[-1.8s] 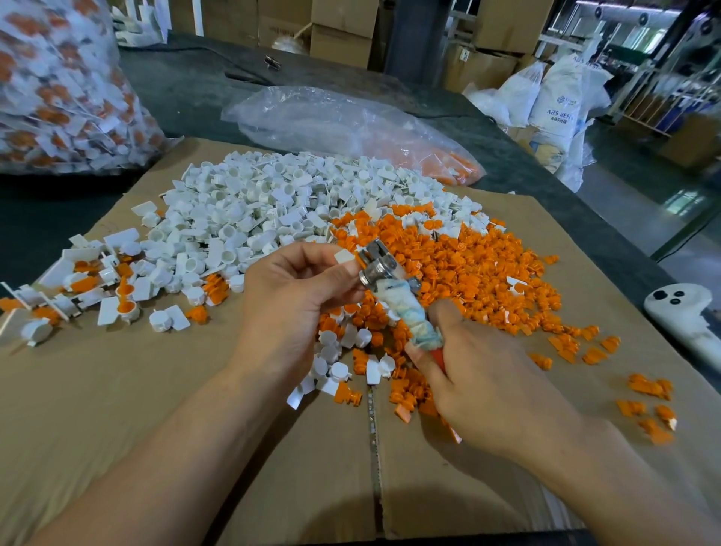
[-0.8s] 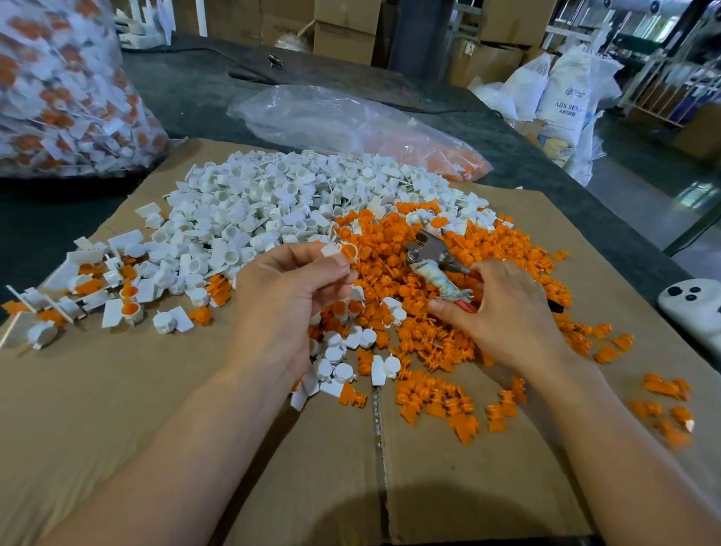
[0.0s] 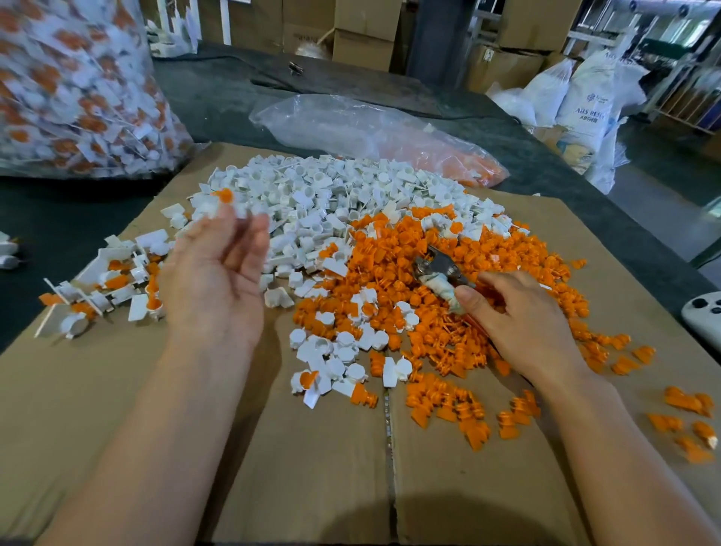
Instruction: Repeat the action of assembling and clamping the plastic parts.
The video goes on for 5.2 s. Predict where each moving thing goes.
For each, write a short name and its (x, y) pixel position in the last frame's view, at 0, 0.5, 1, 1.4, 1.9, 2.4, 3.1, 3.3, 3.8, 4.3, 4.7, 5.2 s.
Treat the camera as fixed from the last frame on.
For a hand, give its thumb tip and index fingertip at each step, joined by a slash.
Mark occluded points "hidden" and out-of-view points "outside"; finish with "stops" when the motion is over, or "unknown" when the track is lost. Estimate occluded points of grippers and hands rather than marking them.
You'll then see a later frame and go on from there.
pliers with taped red handles: (448, 286) (451, 287) (451, 285) (459, 286) (460, 287) (526, 311) stops
white and orange plastic assembly: (223, 199) (131, 249) (30, 304) hidden hidden hidden hidden hidden hidden hidden hidden hidden
white plastic part: hidden hidden hidden hidden hidden (258, 233) (347, 259) (353, 255) (351, 267) (356, 265) (353, 263) (362, 277)
right hand: (461, 291)/(472, 261) (464, 294)/(474, 267) (462, 295)/(474, 266) (468, 291)/(481, 264) (457, 285)/(470, 268) (406, 270)/(402, 252) (391, 281)/(386, 267) (389, 284)/(385, 263) (387, 280)/(388, 268) (419, 254)/(399, 248) (380, 286)/(375, 266) (392, 265)/(386, 250)

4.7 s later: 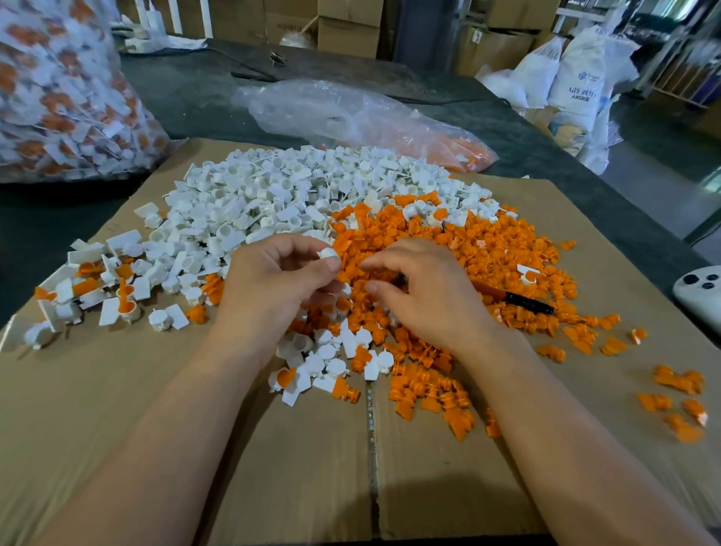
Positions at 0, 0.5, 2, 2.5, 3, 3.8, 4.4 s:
white plastic part: (328, 254) (338, 269) (342, 258) (342, 259) (344, 261) (339, 266) (335, 265)
orange plastic insert: hidden (370, 254) (358, 264) (357, 268) (360, 268) (355, 275) (352, 273)
left hand: (338, 263)/(336, 251) (343, 275)/(346, 251) (358, 273)/(365, 244) (354, 273)/(362, 258) (357, 277)/(362, 258) (352, 280)/(354, 271) (346, 281)/(342, 269)
right hand: (360, 277)/(354, 256) (369, 255)/(363, 240) (357, 269)/(349, 238) (350, 275)/(346, 239) (353, 275)/(354, 232) (349, 284)/(347, 240) (353, 287)/(351, 231)

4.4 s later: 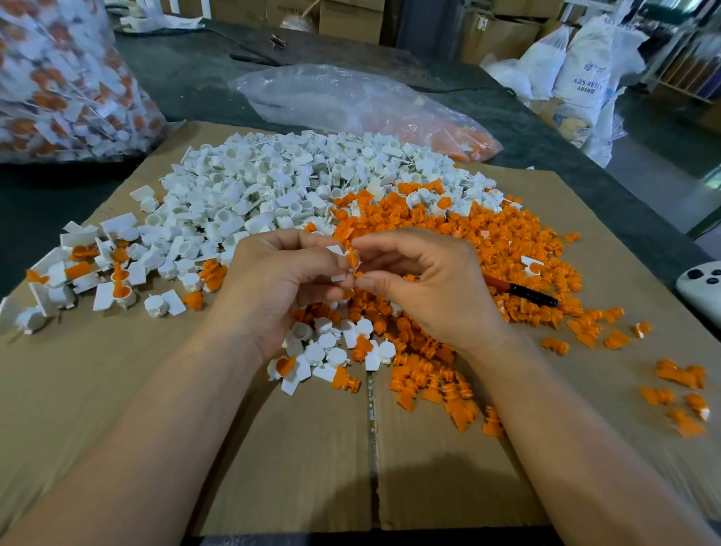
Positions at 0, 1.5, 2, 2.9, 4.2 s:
pliers with taped red handles: (505, 287) (505, 287) (444, 279) (451, 271) (484, 207)
orange plastic insert: (354, 260) (359, 261) (354, 257) (349, 255) (344, 245)
left hand: (348, 269)/(344, 256) (354, 267)/(352, 260) (350, 261)/(340, 253) (347, 260)/(335, 250) (344, 258)/(333, 246)
right hand: (355, 275)/(354, 217) (351, 271)/(348, 232) (446, 280)/(461, 239) (450, 294)/(456, 256) (425, 261)/(419, 233)

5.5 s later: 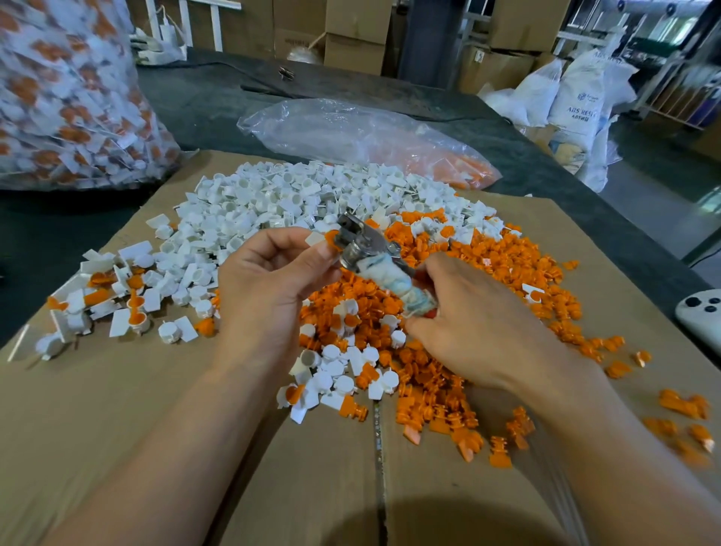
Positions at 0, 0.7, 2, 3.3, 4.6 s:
pliers with taped red handles: (389, 268) (386, 268) (375, 278) (372, 228) (382, 225)
white plastic part: (317, 239) (319, 241) (311, 244) (309, 247) (344, 272)
orange plastic insert: (332, 238) (333, 243) (323, 246) (323, 244) (356, 270)
left hand: (331, 249)/(319, 240) (333, 250)/(322, 242) (328, 250)/(316, 243) (327, 251)/(312, 245) (342, 257)/(352, 257)
right hand: (391, 308)/(412, 278) (389, 318)/(413, 306) (376, 320)/(403, 318) (359, 217)/(376, 209) (354, 288)/(347, 249)

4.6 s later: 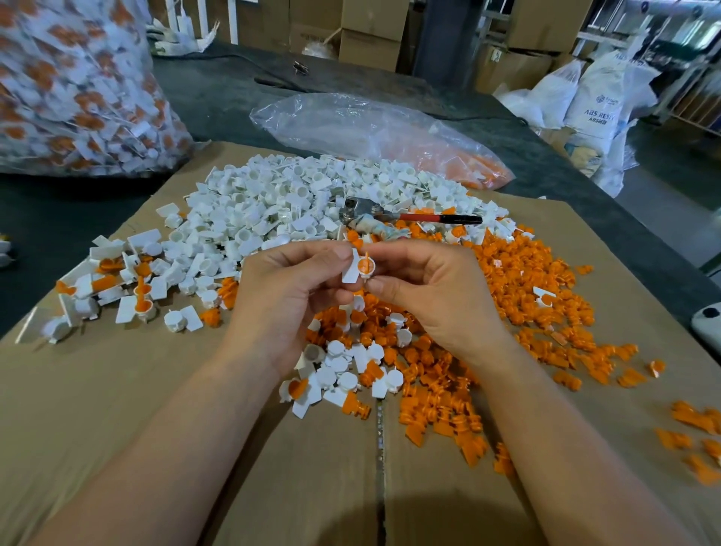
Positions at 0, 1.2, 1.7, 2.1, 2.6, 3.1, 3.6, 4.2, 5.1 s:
white plastic part: (353, 267) (138, 208) (81, 377) stops
orange plastic insert: (365, 266) (121, 211) (101, 292) (83, 362) stops
white plastic part: hidden hidden hidden hidden (289, 256) (289, 249) (339, 264) (357, 279) (354, 282)
orange plastic insert: hidden hidden hidden hidden hidden hidden hidden (400, 285) (393, 260)
left hand: (351, 252)/(361, 252) (167, 215)/(182, 191) (171, 223)/(183, 213) (274, 250)/(278, 247) (300, 260)/(293, 230) (283, 238)/(292, 229) (338, 274)/(348, 248) (371, 290)/(360, 283) (376, 301)/(364, 255)
right hand: (362, 284)/(356, 244) (384, 260)/(382, 238) (398, 251)/(393, 235) (400, 250)/(397, 235) (405, 245)/(400, 232) (404, 246)/(400, 233) (411, 262)/(406, 256) (400, 279)/(390, 270) (389, 265)/(390, 253)

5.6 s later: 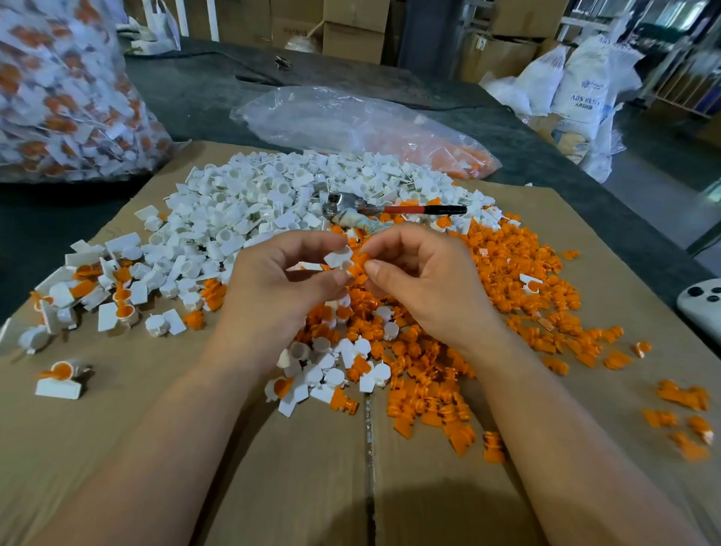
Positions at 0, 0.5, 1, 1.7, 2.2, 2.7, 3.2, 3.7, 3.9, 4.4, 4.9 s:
orange plastic insert: (362, 258) (363, 261) (358, 261) (350, 262) (352, 270) (355, 264) (354, 267) (356, 272) (349, 278) stops
left hand: (350, 274)/(354, 243) (359, 284)/(355, 240) (360, 293)/(359, 248) (350, 280)/(353, 244) (347, 274)/(353, 256) (348, 271)/(357, 250) (346, 270)/(353, 252) (351, 279)/(354, 259) (349, 285)/(348, 271) (348, 280)/(347, 265) (346, 277)/(345, 267)
right hand: (359, 263)/(356, 252) (365, 258)/(359, 248) (347, 275)/(345, 268) (352, 268)/(349, 232) (344, 281)/(338, 240) (350, 271)/(352, 242) (351, 274)/(349, 243) (351, 279)/(346, 252) (343, 287)/(340, 260) (342, 284)/(336, 252) (341, 283)/(334, 247)

